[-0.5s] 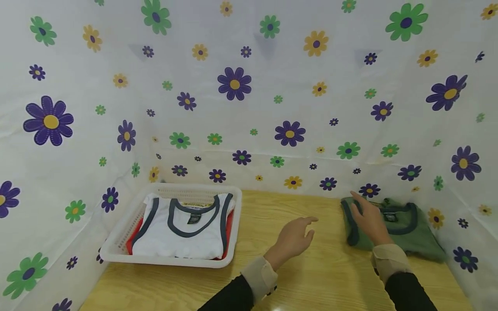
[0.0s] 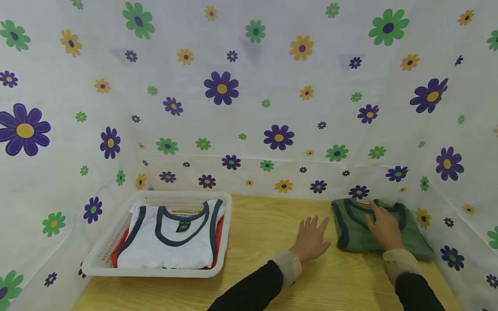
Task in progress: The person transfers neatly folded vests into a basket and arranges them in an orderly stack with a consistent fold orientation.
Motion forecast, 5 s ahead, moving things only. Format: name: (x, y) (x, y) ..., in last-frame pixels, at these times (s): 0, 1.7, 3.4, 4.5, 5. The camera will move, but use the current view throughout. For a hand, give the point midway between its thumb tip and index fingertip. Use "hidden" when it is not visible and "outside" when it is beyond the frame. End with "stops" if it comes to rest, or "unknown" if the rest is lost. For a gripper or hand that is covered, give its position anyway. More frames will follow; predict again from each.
folded green vest with navy trim: (377, 228) (376, 230) (368, 233) (367, 234) (365, 238)
left hand: (317, 225) (328, 241) (325, 228) stops
right hand: (353, 205) (376, 226) (383, 224) unknown

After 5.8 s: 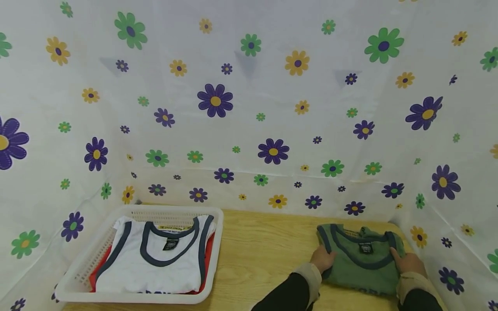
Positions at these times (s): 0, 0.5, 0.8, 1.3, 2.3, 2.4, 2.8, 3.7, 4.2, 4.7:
folded green vest with navy trim: (360, 260) (361, 255) (357, 249) (353, 243) (327, 231) (321, 228) (295, 221) (238, 214) (204, 219) (179, 227)
left hand: (317, 244) (315, 233) (308, 227) (304, 222) (278, 209) (274, 207) (248, 201) (194, 199) (161, 203) (137, 211)
right hand: (380, 251) (380, 244) (378, 239) (375, 235) (351, 220) (346, 217) (322, 209) (267, 202) (234, 204) (211, 212)

